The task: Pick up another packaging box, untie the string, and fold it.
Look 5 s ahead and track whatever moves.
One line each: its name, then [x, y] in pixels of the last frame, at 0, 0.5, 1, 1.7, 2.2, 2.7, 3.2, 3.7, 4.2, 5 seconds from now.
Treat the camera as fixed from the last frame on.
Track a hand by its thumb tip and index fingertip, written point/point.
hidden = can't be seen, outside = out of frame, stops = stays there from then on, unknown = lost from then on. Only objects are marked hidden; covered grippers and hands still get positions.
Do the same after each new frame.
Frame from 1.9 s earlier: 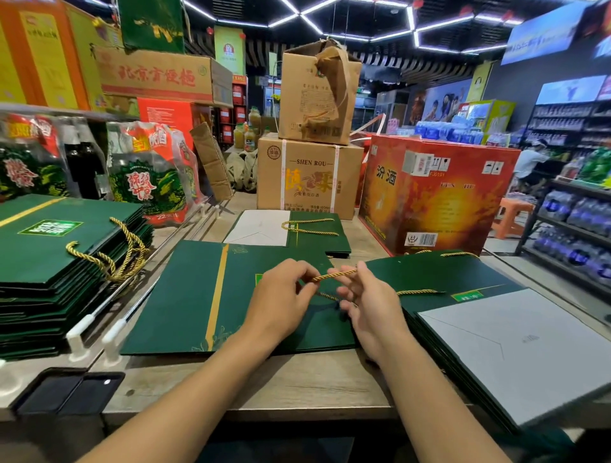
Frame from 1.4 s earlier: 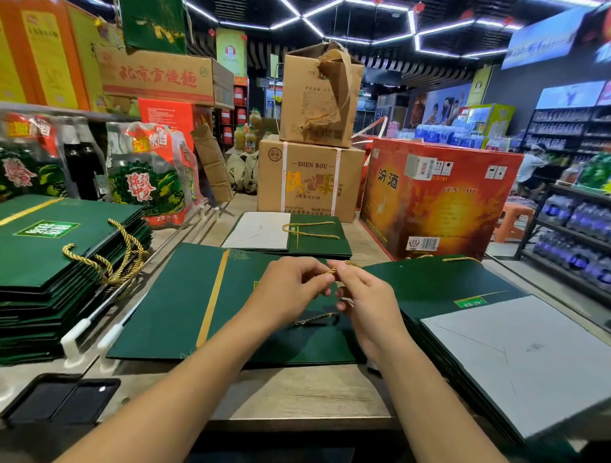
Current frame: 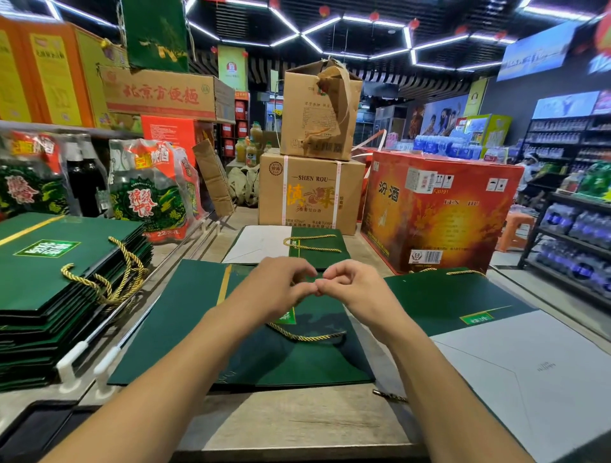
green paper gift bag with gold rope handles: [250, 325] [250, 325] [264, 324] [260, 325] [252, 315] [252, 314] [255, 312] [258, 314] [268, 318] [277, 314]
left hand: [316, 285]/[317, 273] [323, 257]/[323, 260] [302, 280]/[310, 282] [303, 277]/[311, 280] [318, 255]/[316, 260] [323, 255]/[321, 256] [322, 254]/[321, 253] [316, 248]/[318, 247] [318, 269]/[310, 282] [283, 261]/[279, 279]
right hand: [316, 282]/[321, 279] [316, 259]/[319, 267] [342, 269]/[339, 288] [338, 282]/[339, 287] [330, 259]/[327, 268] [331, 256]/[325, 257] [327, 258]/[322, 242] [330, 254]/[323, 243] [336, 265]/[335, 274] [344, 259]/[343, 261]

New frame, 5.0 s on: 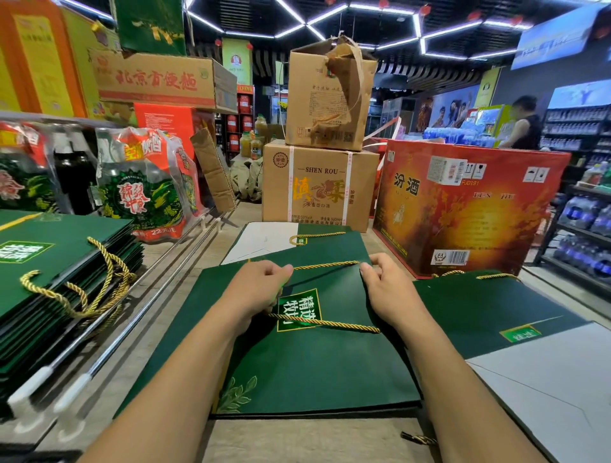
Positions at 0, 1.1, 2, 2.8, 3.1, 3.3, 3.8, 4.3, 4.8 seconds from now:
green paper gift bag with gold rope handles: [282, 329] [282, 240] [286, 344] [282, 348] stops
left hand: [289, 264]/[284, 285] [146, 193]/[143, 212] [205, 306]/[190, 311] [283, 293]/[267, 287] [325, 290]/[315, 311] [315, 291]/[323, 294] [334, 271]/[337, 297] [323, 276]/[330, 286] [307, 270]/[314, 279]
right hand: [360, 261]/[358, 263] [411, 216]/[408, 218] [387, 326]/[383, 322] [340, 313]/[352, 322] [314, 311]/[317, 316] [328, 294]/[326, 306] [326, 293]/[323, 290] [345, 279]/[345, 268] [335, 287]/[331, 284]

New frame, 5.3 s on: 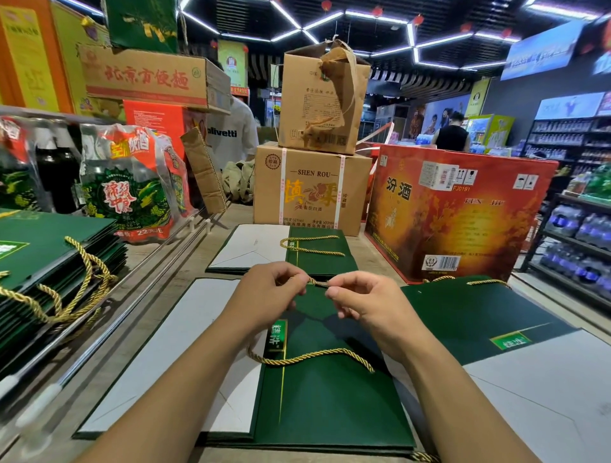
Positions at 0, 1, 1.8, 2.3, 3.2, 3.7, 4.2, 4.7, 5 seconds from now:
green paper gift bag with gold rope handles: [267, 353] [259, 355] [253, 354] [251, 354] [252, 345] [253, 353] [252, 355] [266, 355] [264, 355]
left hand: [303, 274]/[309, 281] [308, 295]/[310, 299] [332, 274]/[333, 275] [338, 274]/[340, 271] [337, 274]/[337, 267] [335, 274]/[335, 275] [332, 289]/[323, 300] [281, 279]/[275, 293] [251, 313]/[246, 307]
right hand: [328, 293]/[327, 289] [372, 304]/[359, 315] [346, 293]/[343, 302] [343, 285]/[344, 295] [337, 282]/[341, 280] [339, 286]/[342, 283] [343, 289]/[355, 314] [351, 281]/[364, 307] [343, 296]/[356, 296]

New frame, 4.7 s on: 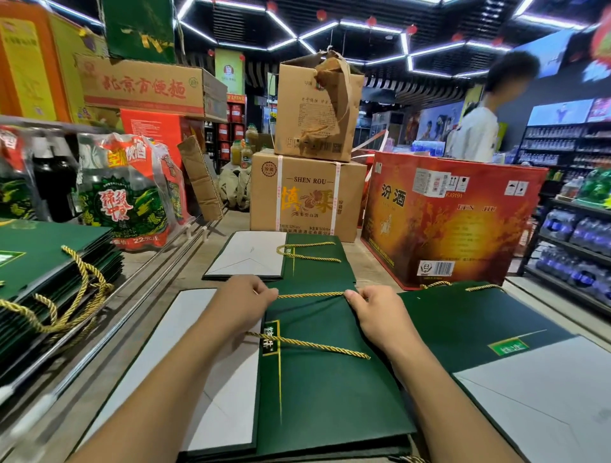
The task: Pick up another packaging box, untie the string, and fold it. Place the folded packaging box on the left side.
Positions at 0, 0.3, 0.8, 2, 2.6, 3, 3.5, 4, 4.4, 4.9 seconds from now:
green paper gift bag with gold rope handles: [263, 363] [259, 365] [249, 373] [268, 360] [283, 242] [288, 228] [282, 250] [285, 255] stops
green paper gift bag with gold rope handles: [517, 361] [517, 361] [517, 361] [517, 361] [517, 361] [517, 361] [517, 361] [517, 361] [517, 361] [494, 369]
left hand: [277, 286]/[271, 300] [247, 320]/[242, 314] [230, 362]/[208, 327] [197, 384]/[125, 360] [228, 279]/[191, 262] [249, 245]/[217, 234] [239, 258]/[215, 259] [269, 261]/[255, 249] [403, 313]/[369, 295] [482, 375]/[417, 352]
right hand: [347, 287]/[360, 313] [339, 302]/[352, 303] [288, 365]/[310, 331] [381, 379]/[395, 338] [358, 271]/[373, 258] [341, 247]/[357, 246] [330, 260]/[351, 264] [335, 253]/[354, 242] [447, 304]/[468, 291] [586, 371]/outside

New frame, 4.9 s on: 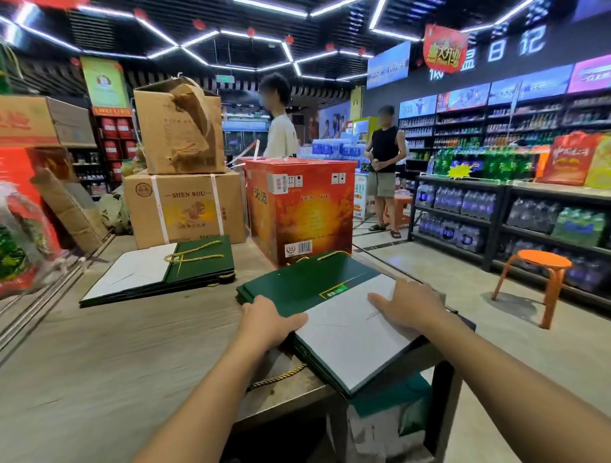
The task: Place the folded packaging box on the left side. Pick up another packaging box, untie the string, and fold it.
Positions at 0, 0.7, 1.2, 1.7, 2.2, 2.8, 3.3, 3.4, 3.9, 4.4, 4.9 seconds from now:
green paper gift bag with gold rope handles: [339, 310] [326, 294] [270, 245] [171, 227] [124, 326] [130, 327] [106, 350] [105, 355] [97, 357] stops
left hand: [306, 313]/[271, 312] [273, 276]/[257, 273] [201, 215]/[178, 214] [83, 170]/[50, 163] [81, 239]/[42, 231] [173, 363]/[187, 316] [103, 410]/[144, 369] [112, 412]/[151, 372] [172, 332]/[173, 314] [166, 349]/[163, 347] [166, 323]/[166, 329]
right hand: [368, 291]/[397, 290] [364, 268]/[396, 269] [320, 234]/[353, 226] [233, 224]/[259, 219] [204, 266]/[214, 263] [203, 315]/[205, 315] [247, 292]/[232, 297] [223, 292]/[212, 300] [175, 314]/[169, 310] [213, 286]/[203, 291] [200, 284]/[190, 292]

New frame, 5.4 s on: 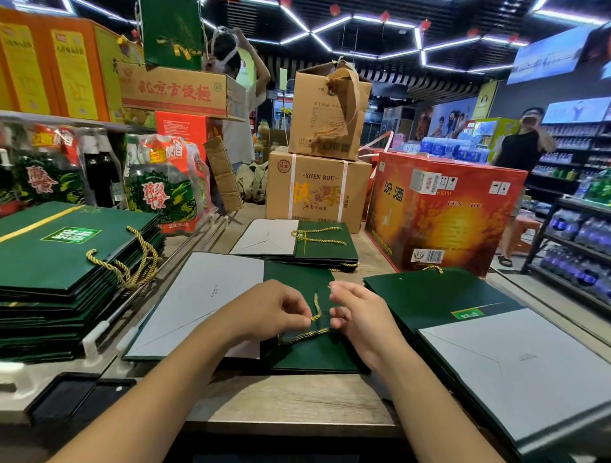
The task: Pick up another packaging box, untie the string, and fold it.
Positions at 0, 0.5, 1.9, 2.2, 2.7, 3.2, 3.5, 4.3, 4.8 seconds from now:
green paper gift bag with gold rope handles: [260, 312] [260, 312] [260, 312] [260, 312] [262, 321] [267, 324] [268, 318] [268, 314] [268, 312]
left hand: [311, 321]/[310, 323] [295, 313]/[294, 316] [313, 275]/[313, 276] [314, 256]/[314, 256] [311, 275]/[309, 280] [317, 276]/[318, 279] [329, 264]/[331, 264] [336, 258]/[335, 257] [337, 257]/[335, 254]
right hand: [329, 289]/[327, 287] [321, 305]/[317, 306] [327, 281]/[322, 278] [338, 253]/[332, 255] [346, 277]/[343, 281] [343, 282]/[342, 284] [343, 274]/[341, 274] [346, 260]/[338, 257] [340, 260]/[338, 254]

